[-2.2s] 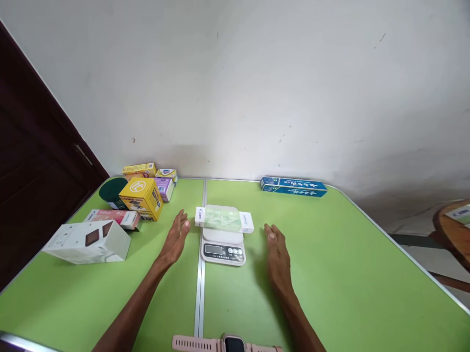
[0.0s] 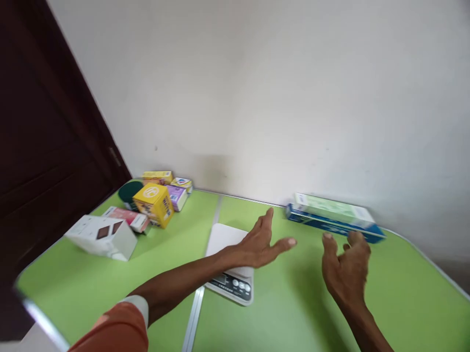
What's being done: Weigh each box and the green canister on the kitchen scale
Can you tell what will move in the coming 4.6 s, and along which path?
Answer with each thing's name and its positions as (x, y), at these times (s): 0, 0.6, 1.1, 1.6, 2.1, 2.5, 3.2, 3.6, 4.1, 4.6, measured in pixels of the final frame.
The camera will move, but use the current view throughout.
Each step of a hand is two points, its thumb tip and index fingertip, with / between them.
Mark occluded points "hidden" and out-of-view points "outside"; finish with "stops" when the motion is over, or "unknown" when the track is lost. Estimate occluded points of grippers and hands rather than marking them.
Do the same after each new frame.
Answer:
pink toothpaste box: (126, 217) (126, 217) (122, 216) (110, 201) (220, 243) (228, 244) (228, 244) (268, 232) (330, 194) (328, 198)
left hand: (294, 239)/(269, 206) (120, 201)/(112, 209) (116, 203)/(108, 221) (93, 187)/(97, 198) (198, 240)/(202, 235) (189, 228)/(193, 224) (195, 243)/(194, 227) (245, 245)/(234, 219) (323, 207)/(300, 180) (298, 245)/(275, 207)
right hand: (325, 228)/(348, 221) (145, 236)/(157, 225) (133, 220)/(145, 214) (124, 221)/(147, 202) (252, 259)/(259, 244) (277, 263)/(274, 251) (272, 267)/(264, 249) (316, 261)/(310, 242) (375, 194)/(371, 198) (341, 211)/(365, 204)

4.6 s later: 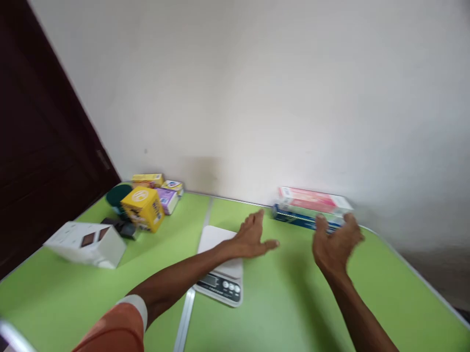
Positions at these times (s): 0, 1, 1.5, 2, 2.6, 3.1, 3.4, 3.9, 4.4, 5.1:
black and white R&O box: (123, 230) (124, 229) (149, 243) (148, 246) (216, 242) (218, 240) (218, 240) (260, 224) (311, 185) (309, 187)
left hand: (282, 244)/(262, 208) (108, 242)/(112, 223) (145, 246)/(133, 230) (142, 246)/(128, 233) (197, 249)/(188, 226) (176, 236)/(176, 225) (181, 241)/(177, 226) (239, 234)/(227, 211) (308, 192)/(282, 174) (238, 264)/(229, 227)
right hand: (320, 211)/(341, 203) (126, 234)/(122, 228) (165, 252)/(161, 235) (156, 253)/(172, 235) (231, 252)/(244, 237) (268, 258)/(260, 248) (263, 257)/(253, 246) (293, 249)/(297, 232) (344, 185)/(343, 186) (254, 226)/(266, 209)

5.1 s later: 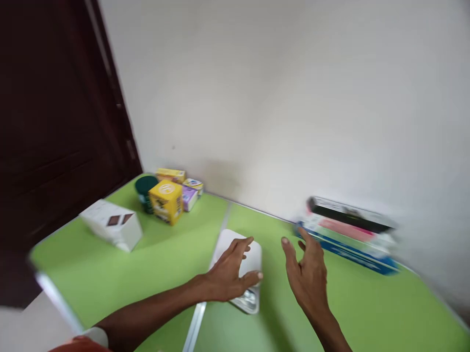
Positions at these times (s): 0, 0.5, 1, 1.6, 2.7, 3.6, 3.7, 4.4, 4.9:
large white box: (112, 225) (112, 225) (114, 228) (242, 229) (241, 241) (276, 243) (311, 255) (366, 264) (367, 260)
left hand: (263, 274)/(255, 235) (78, 219)/(76, 211) (85, 241)/(98, 227) (212, 243)/(211, 218) (202, 241)/(207, 230) (277, 269)/(260, 226) (324, 282)/(293, 231) (390, 303)/(335, 238) (195, 262)/(192, 243)
right hand: (283, 239)/(296, 225) (115, 256)/(142, 225) (116, 248)/(148, 221) (250, 246)/(270, 234) (289, 271)/(270, 253) (330, 275)/(318, 261) (382, 288)/(356, 277) (431, 293)/(430, 298) unknown

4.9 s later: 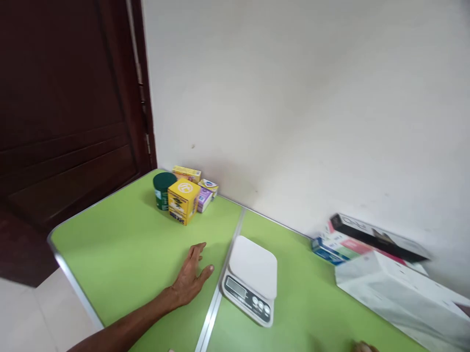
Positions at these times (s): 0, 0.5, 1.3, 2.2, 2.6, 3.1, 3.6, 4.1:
yellow cube box: (184, 200) (184, 200) (184, 199) (206, 220) (270, 247) (266, 249) (266, 249) (264, 242)
left hand: (211, 265)/(207, 244) (200, 256)/(197, 240) (158, 184)/(161, 183) (197, 237)/(193, 222) (256, 259)/(255, 247) (217, 237)/(218, 233) (221, 242)/(217, 230) (279, 271)/(270, 229)

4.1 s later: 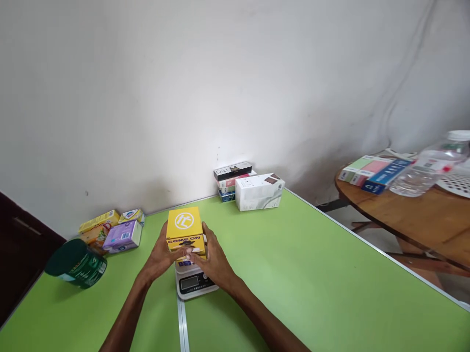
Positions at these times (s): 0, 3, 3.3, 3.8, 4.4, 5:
yellow cube box: (185, 233) (234, 198) stops
green canister: (76, 263) (105, 295) (174, 241) (187, 233) stops
right hand: (188, 253)/(199, 222) (104, 326)/(120, 287) (171, 266)/(184, 249) (185, 253)/(194, 239) (221, 234)/(219, 229) (214, 237)/(217, 228)

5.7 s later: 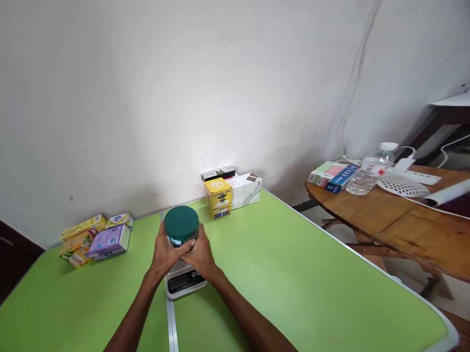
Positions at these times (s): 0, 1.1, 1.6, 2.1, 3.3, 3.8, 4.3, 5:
green canister: (181, 229) (261, 200) (256, 203) stops
purple pack: (110, 242) (110, 242) (110, 242) (111, 245) (175, 249) (178, 246) (178, 246) (194, 231)
left hand: (193, 239)/(177, 221) (265, 218)/(245, 200) (104, 256)/(86, 254) (107, 252)/(96, 252) (161, 268)/(155, 256) (144, 250)/(148, 247) (141, 251)/(148, 247) (188, 248)/(176, 232)
right hand: (180, 247)/(190, 221) (248, 215)/(258, 208) (157, 252)/(169, 230) (111, 240)/(116, 236) (189, 241)/(191, 233) (209, 230)/(206, 226) (209, 230)/(205, 227) (207, 242)/(209, 228)

